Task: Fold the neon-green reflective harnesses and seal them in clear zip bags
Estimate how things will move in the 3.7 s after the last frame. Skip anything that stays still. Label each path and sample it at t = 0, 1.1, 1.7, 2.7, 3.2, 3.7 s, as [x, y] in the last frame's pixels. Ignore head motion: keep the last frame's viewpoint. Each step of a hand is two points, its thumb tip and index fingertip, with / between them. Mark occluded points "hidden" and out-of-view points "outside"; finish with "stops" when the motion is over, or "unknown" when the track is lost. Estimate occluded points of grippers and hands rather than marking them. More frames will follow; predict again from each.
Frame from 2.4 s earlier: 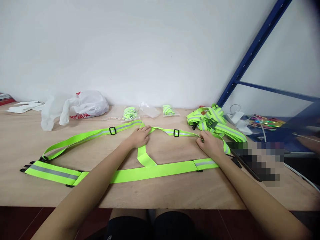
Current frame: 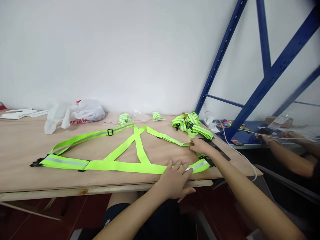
right hand: [191, 147]/[191, 146] [188, 148]/[193, 146] [185, 135]/[185, 135] [171, 132]/[170, 131] unknown

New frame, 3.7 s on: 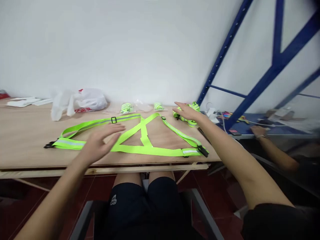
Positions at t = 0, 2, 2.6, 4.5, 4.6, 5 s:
left hand: [121, 135]/[126, 131] [60, 138]/[56, 140] [66, 131]/[53, 129] unknown
right hand: [173, 110]/[174, 103] [157, 154]/[154, 148] [147, 167]/[145, 155] [150, 166]/[148, 154] [149, 166]/[148, 155] [148, 166]/[145, 154]

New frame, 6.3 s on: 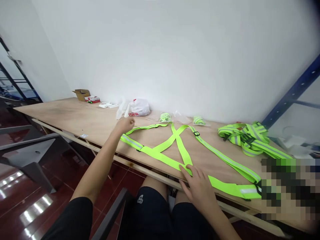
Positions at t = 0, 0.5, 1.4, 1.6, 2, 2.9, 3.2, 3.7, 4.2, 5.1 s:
neon-green reflective harness: [179, 145] [178, 145] [183, 145] [185, 148] [185, 148] [182, 149] [181, 149] [180, 146] [179, 146] [183, 149]
left hand: [133, 124]/[135, 123] [124, 137]/[117, 138] [179, 153]/[180, 152] [184, 166]/[183, 165] [179, 167]/[183, 161] [159, 161]/[165, 160] [152, 158]/[157, 158] [162, 174]/[169, 161] [156, 169]/[161, 155] [164, 172]/[169, 157]
right hand: [182, 177]/[179, 167] [183, 178]/[179, 167] [182, 181]/[178, 168] [183, 186]/[181, 172] [185, 187]/[182, 173] [186, 186]/[181, 174] [185, 186]/[180, 174] [253, 189]/[250, 179] [258, 203]/[252, 187] [274, 167]/[265, 155]

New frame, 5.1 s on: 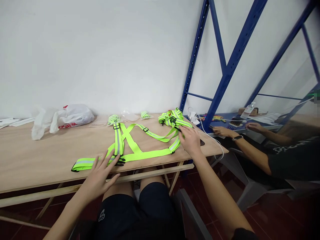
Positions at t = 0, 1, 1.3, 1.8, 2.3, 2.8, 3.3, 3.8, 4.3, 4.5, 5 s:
left hand: [118, 171]/[120, 155] [144, 158]/[143, 152] [137, 157]/[138, 153] [134, 158]/[135, 151] [79, 170]/[83, 161] [88, 162]/[89, 153] [80, 168]/[82, 159] [80, 170]/[86, 156] [116, 165]/[121, 156] [118, 165]/[122, 157] [129, 164]/[131, 156]
right hand: [180, 132]/[177, 126] [169, 153]/[164, 144] [167, 153]/[163, 147] [164, 156]/[159, 148] [133, 161]/[127, 157] [120, 164]/[116, 162] [120, 163]/[116, 163] [120, 164]/[116, 162] [145, 156]/[145, 153] [147, 157]/[148, 155] [153, 155]/[153, 152]

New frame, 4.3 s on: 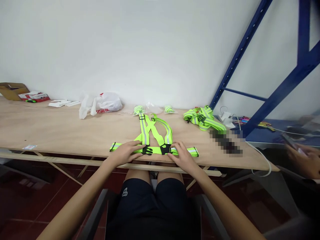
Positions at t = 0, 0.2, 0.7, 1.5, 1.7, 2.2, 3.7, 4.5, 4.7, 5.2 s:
left hand: [143, 154]/[146, 146] [144, 154]/[147, 147] [154, 155]/[156, 148] [155, 151]/[156, 144] [155, 150]/[156, 144] [153, 149]/[154, 143] [157, 150]/[157, 143] stops
right hand: [170, 152]/[171, 148] [172, 153]/[173, 150] [179, 152]/[179, 149] [176, 149]/[175, 143] [179, 147]/[177, 141] [178, 149]/[176, 141] [176, 149]/[175, 142] stops

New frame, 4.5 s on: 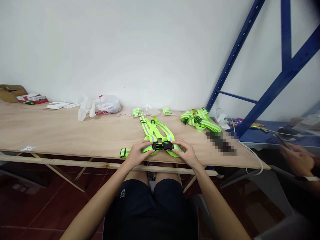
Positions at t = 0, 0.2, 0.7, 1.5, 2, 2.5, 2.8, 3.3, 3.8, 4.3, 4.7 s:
left hand: [154, 150]/[154, 144] [154, 150]/[154, 144] [153, 149]/[154, 143] [154, 151]/[154, 145] [155, 152]/[155, 146] [155, 152]/[155, 146] [155, 153]/[155, 146] [155, 153]/[155, 146] [156, 154]/[155, 147] [150, 155]/[152, 142] [130, 154]/[133, 149]
right hand: [172, 149]/[171, 143] [171, 149]/[171, 144] [171, 149]/[170, 144] [169, 151]/[168, 145] [168, 151]/[166, 146] [167, 151]/[166, 146] [166, 151]/[165, 146] [166, 152]/[165, 146] [165, 152]/[165, 147] [168, 156]/[166, 146] [190, 159]/[184, 149]

